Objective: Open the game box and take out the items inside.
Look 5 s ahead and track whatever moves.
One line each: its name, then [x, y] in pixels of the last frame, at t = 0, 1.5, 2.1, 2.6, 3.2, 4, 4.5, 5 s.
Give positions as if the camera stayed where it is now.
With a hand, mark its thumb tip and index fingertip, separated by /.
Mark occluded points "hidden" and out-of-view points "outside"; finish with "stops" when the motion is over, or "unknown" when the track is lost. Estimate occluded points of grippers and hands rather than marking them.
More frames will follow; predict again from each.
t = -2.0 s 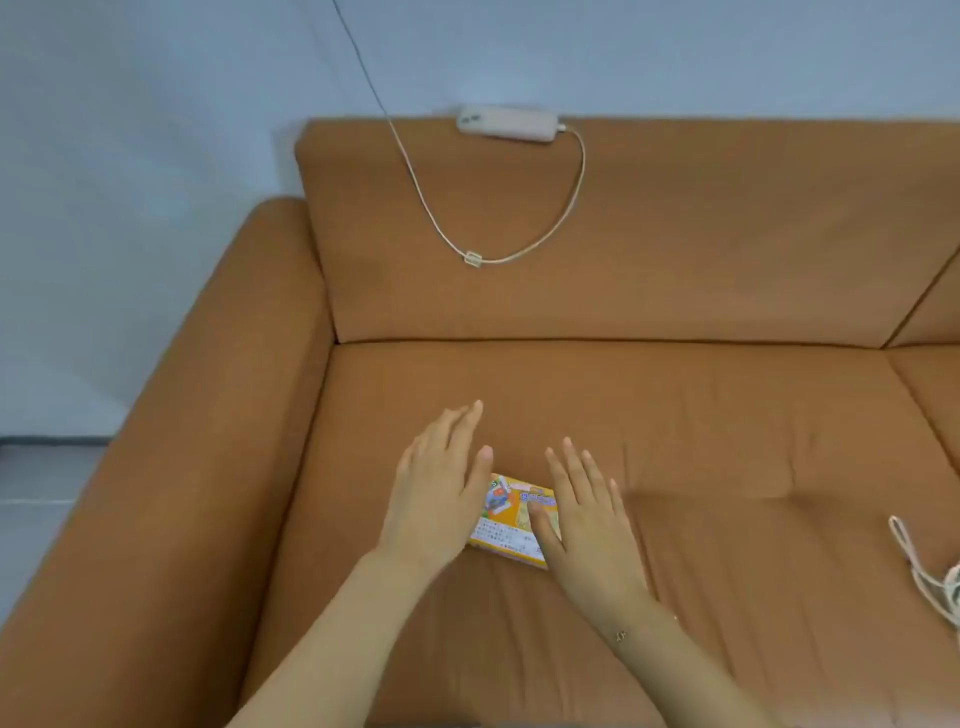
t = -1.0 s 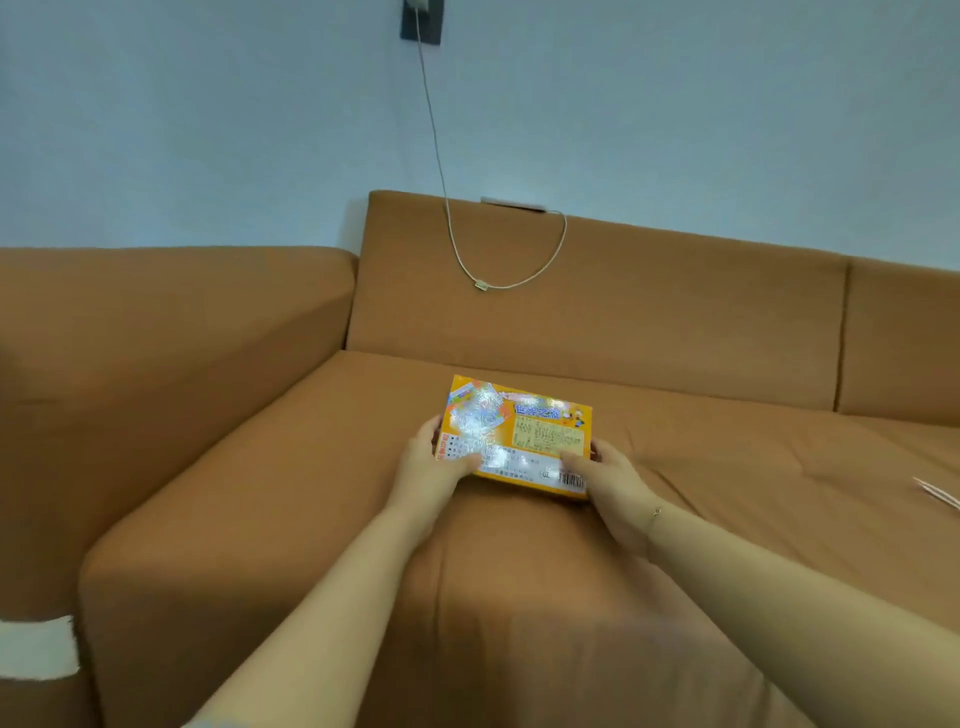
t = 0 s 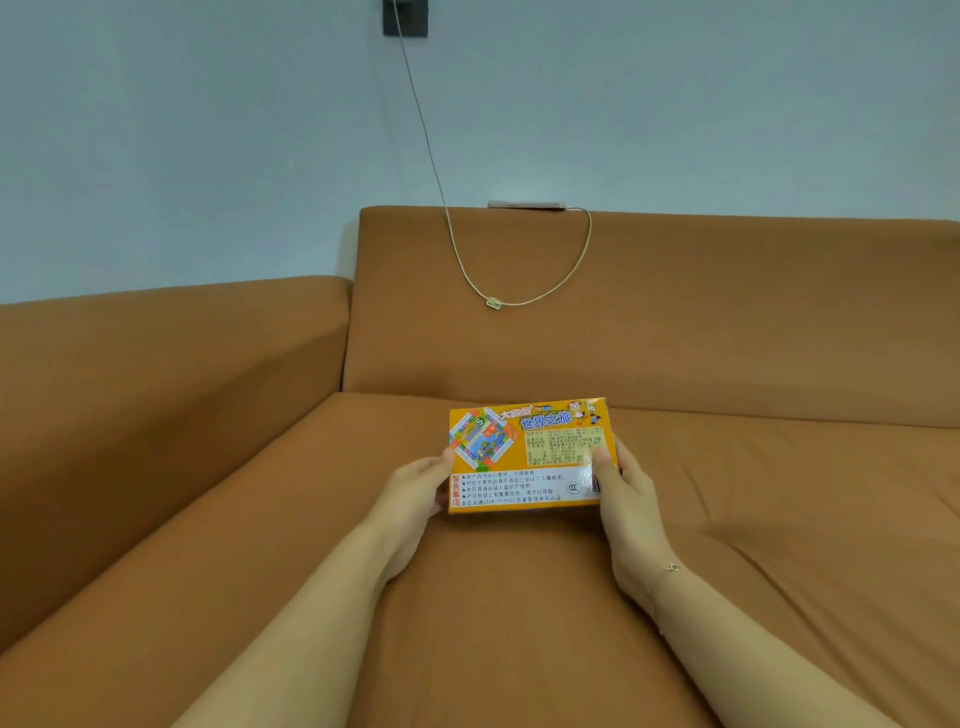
colorful cardboard game box: [530, 455] [536, 454] [551, 450] [540, 459] [537, 469] [557, 459] [558, 462] [587, 447]
blue plastic game tray: hidden hidden hidden hidden [442, 473] [429, 475] [422, 474] [414, 459]
pink and white instruction sheet: hidden hidden hidden hidden hidden [456, 452] [449, 452] [440, 432]
folded colorful game board: hidden hidden hidden hidden hidden [421, 445] [405, 450] [364, 431]
left hand: [455, 452]/[472, 465] [444, 437]/[433, 437] [448, 456]/[456, 439] [467, 448]/[477, 466] [446, 462]/[448, 479] [428, 457]/[418, 466] [423, 435]/[415, 454] [401, 450]/[387, 444]
right hand: [596, 449]/[578, 429] [576, 455]/[571, 459] [599, 420]/[578, 421] [593, 420]/[572, 423] [583, 435]/[565, 439] [602, 435]/[587, 442] [599, 434]/[585, 442] [632, 429]/[618, 433]

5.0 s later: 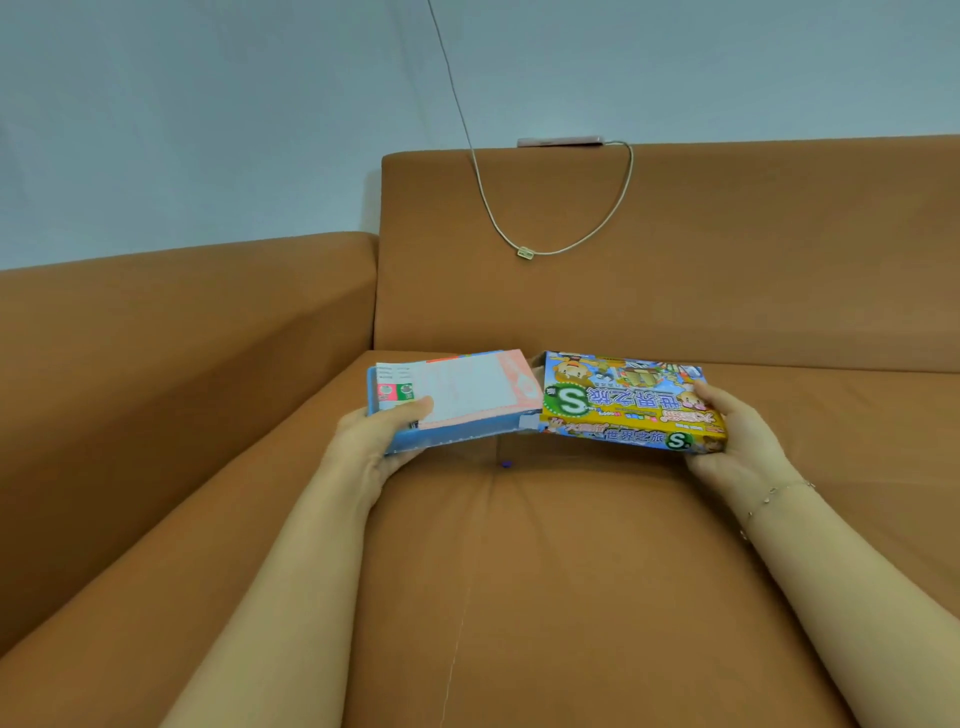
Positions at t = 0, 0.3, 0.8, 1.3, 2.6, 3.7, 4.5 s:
colorful cardboard game box: [629, 401] [643, 385] [569, 342] [591, 346] [578, 366] [639, 362] [639, 362]
blue plastic game tray: [447, 414] [388, 416] [412, 423] [386, 428] stops
pink and white instruction sheet: [473, 387] [418, 395] [422, 410] [415, 411] stops
folded colorful game board: [396, 387] [343, 391] [357, 399] [373, 409] stops
small blue game token: [506, 465] [506, 465] [506, 465] [506, 465] [506, 465] hidden [346, 405]
left hand: [434, 405]/[419, 400] [384, 405]/[331, 400] [386, 393]/[346, 352] [518, 430]/[509, 375] [548, 371]/[555, 339] [508, 458]/[507, 463] [328, 394]/[339, 404]
right hand: [679, 382]/[663, 386] [699, 356]/[690, 353] [564, 280]/[565, 252] [612, 282]/[618, 257] [614, 384]/[597, 383] [606, 390]/[589, 416] [468, 402]/[491, 430]

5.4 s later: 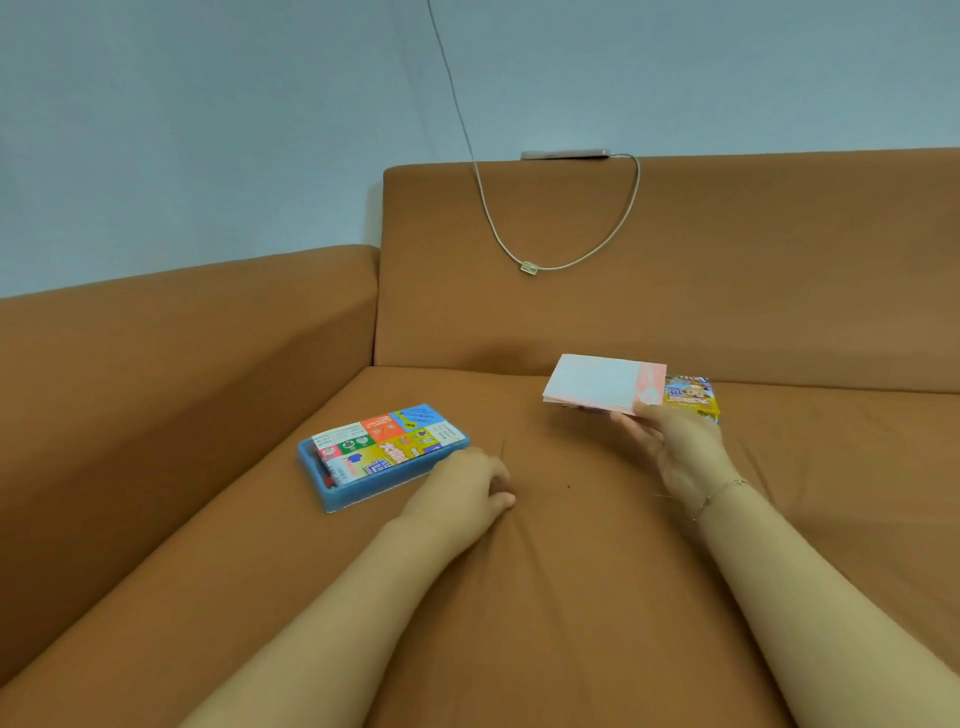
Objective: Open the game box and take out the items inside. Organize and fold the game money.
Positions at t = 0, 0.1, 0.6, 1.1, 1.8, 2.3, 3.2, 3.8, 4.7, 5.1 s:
blue plastic game tray: [384, 461] [384, 461] [384, 461] [384, 461] [384, 461] [384, 461] [404, 447] [409, 445] [447, 461] [455, 448]
pink and white instruction sheet: [605, 384] [638, 367] [637, 397] [605, 406] [605, 406] [605, 406] [605, 406] hidden hidden hidden
folded colorful game board: [387, 443] [387, 443] [387, 443] [387, 443] [371, 443] [384, 435] [624, 392] [627, 382] [632, 390] [632, 390]
blue, white and orange play money: hidden hidden hidden hidden hidden [446, 442] [446, 442] [446, 442] [446, 442] [497, 508]
left hand: [514, 491]/[513, 479] [509, 486]/[507, 479] [499, 476]/[488, 476] [375, 394]/[384, 412] [319, 449]/[329, 450] [328, 447]/[340, 456] [391, 431]/[401, 432] [409, 439]/[407, 435] [437, 441]/[450, 435] [482, 503]/[481, 472]
right hand: [630, 407]/[635, 400] [654, 398]/[658, 394] [648, 400]/[634, 447] [460, 422]/[479, 452] [449, 421]/[439, 425] [447, 410]/[452, 423] [652, 408]/[653, 414] [653, 391]/[653, 395] [506, 480]/[509, 446] [512, 461]/[505, 446]

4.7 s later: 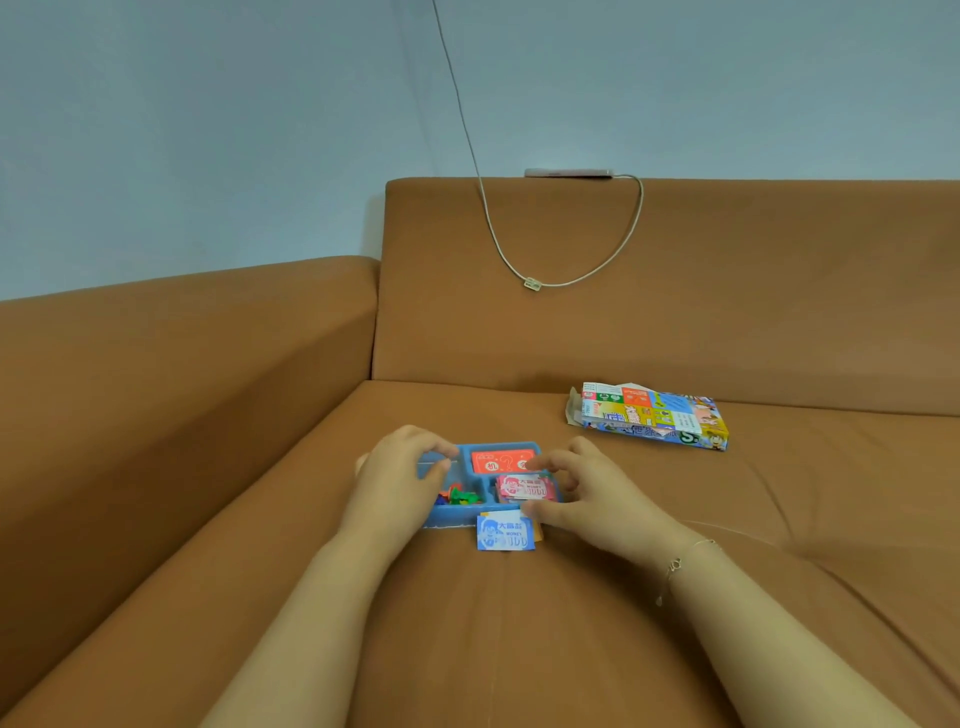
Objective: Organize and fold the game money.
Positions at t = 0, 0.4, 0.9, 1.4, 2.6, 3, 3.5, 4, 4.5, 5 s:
blue plastic game tray: [470, 485] [485, 473] stops
blue, white and orange play money: [507, 530] [509, 532] [508, 535] [508, 539] [510, 536] [518, 549] [504, 519] [507, 522] [497, 512] [493, 510]
pink and green play money: [523, 486] [515, 490] [513, 491] [525, 494] [558, 492] [560, 500] [552, 484] [540, 485] [536, 483] [541, 467]
left hand: [447, 461]/[464, 456] [497, 527]/[495, 494] [471, 509]/[454, 521] [496, 516]/[483, 517] [494, 516]/[482, 505] [509, 540]/[505, 532] [497, 513]/[500, 507] [506, 502]/[507, 530] [502, 484]/[500, 514] [501, 489]/[491, 474]
right hand: [520, 503]/[522, 467] [525, 483]/[517, 467] [517, 486]/[514, 487] [523, 498]/[513, 484] [563, 505]/[562, 493] [566, 507]/[565, 505] [558, 494]/[552, 496] [547, 499]/[541, 497] [529, 509]/[527, 495] [544, 484]/[546, 470]

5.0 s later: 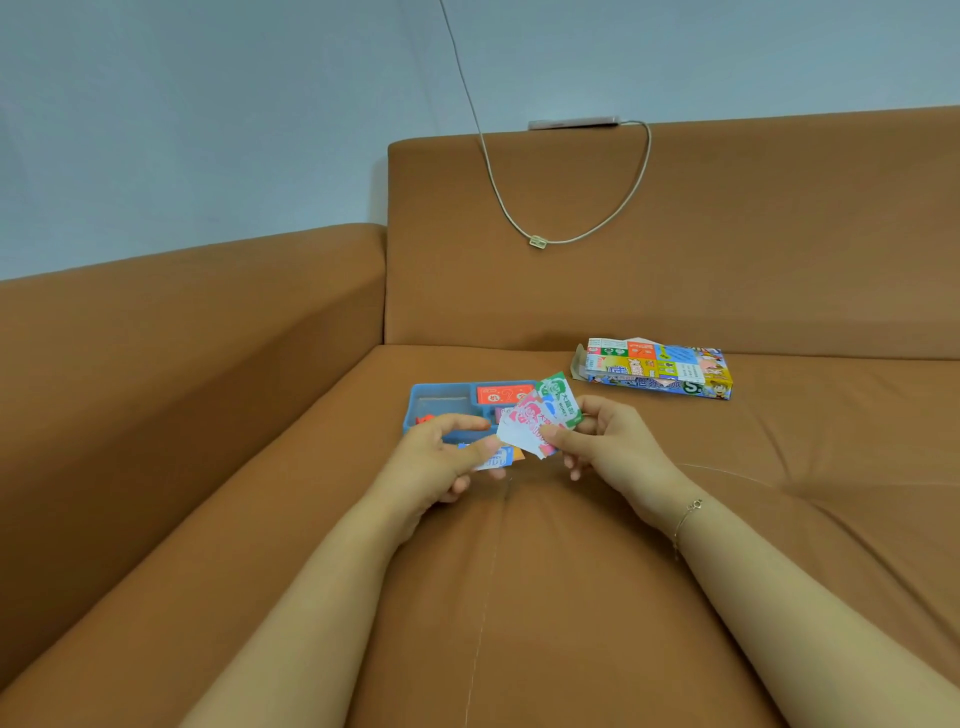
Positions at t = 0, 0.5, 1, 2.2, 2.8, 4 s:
pink and green play money: [538, 416] [530, 421] [526, 423] [536, 410] [521, 423] [520, 423]
left hand: [498, 435]/[491, 422] [505, 441]/[505, 442] [492, 436]/[491, 443] [496, 422]/[501, 432] [483, 432]/[502, 434] [496, 436]/[501, 457]
right hand: [541, 431]/[543, 418] [534, 435]/[533, 424] [537, 437]/[542, 432] [540, 424]/[527, 418] [527, 436]/[534, 428] [522, 436]/[520, 429]

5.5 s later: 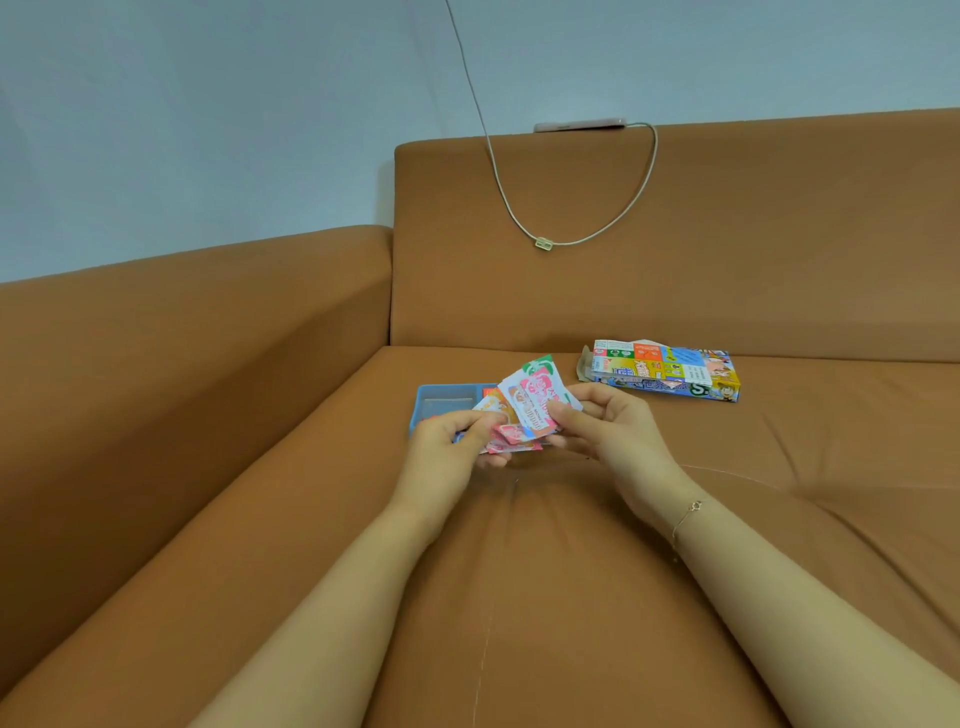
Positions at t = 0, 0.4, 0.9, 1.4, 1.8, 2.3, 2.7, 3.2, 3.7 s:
blue, white and orange play money: [501, 429] [492, 427] [489, 432] [492, 424] [497, 429] [488, 424] [485, 425] [473, 417] [474, 419]
pink and green play money: [538, 398] [532, 405] [533, 427] [530, 433] [544, 420] [545, 420] [534, 427] [522, 440] [549, 426]
left hand: [494, 416]/[513, 424] [510, 442]/[511, 425] [490, 443]/[500, 413] [500, 428]/[511, 439] [478, 426]/[484, 435] [470, 426]/[478, 434] [470, 423]/[474, 428] [475, 420]/[481, 425] [458, 419]/[465, 422]
right hand: [550, 407]/[548, 402] [544, 411]/[542, 406] [546, 427]/[541, 426] [539, 434]/[533, 432] [551, 426]/[544, 427] [551, 424]/[545, 425] [535, 430]/[534, 426] [525, 443]/[528, 440] [557, 426]/[554, 410]

